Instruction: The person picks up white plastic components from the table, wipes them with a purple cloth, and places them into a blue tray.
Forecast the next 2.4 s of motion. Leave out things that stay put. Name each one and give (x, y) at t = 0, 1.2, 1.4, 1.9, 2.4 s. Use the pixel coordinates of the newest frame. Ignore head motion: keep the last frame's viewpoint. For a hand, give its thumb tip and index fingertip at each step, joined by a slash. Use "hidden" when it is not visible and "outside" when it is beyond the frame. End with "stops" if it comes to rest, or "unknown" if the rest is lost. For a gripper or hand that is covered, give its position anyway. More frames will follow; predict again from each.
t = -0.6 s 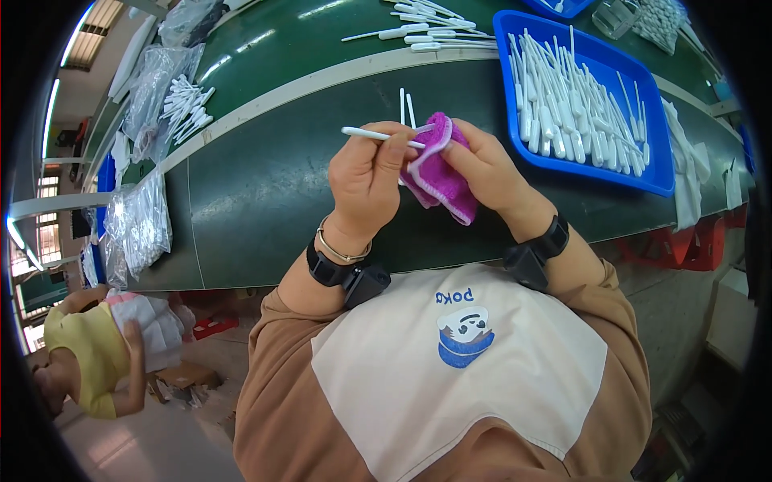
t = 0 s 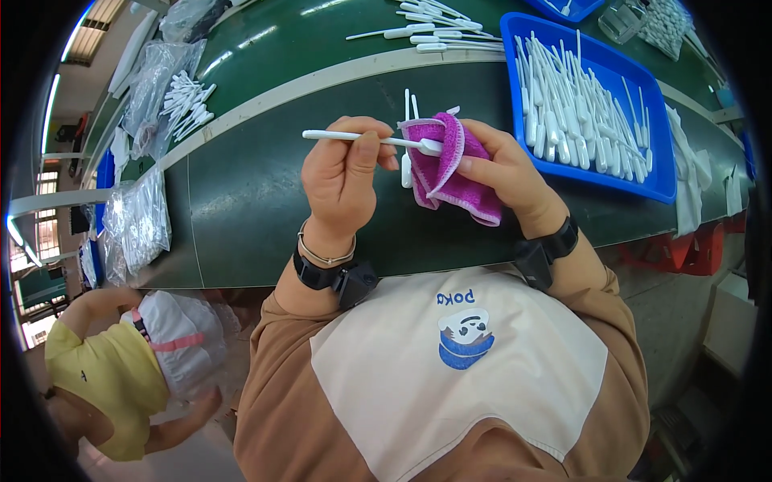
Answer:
white plastic applicator stick: (376, 140) (397, 112) (403, 115) (403, 141) (373, 138)
purple cloth: (449, 169) (453, 148) (465, 164) (464, 148) (471, 149)
left hand: (367, 135)/(380, 130) (402, 109)/(411, 123) (403, 113)/(413, 123) (399, 134)/(405, 129) (382, 113)/(370, 129)
right hand: (457, 164)/(435, 128) (458, 144)/(450, 131) (461, 149)/(452, 132) (469, 118)/(460, 111) (482, 123)/(474, 111)

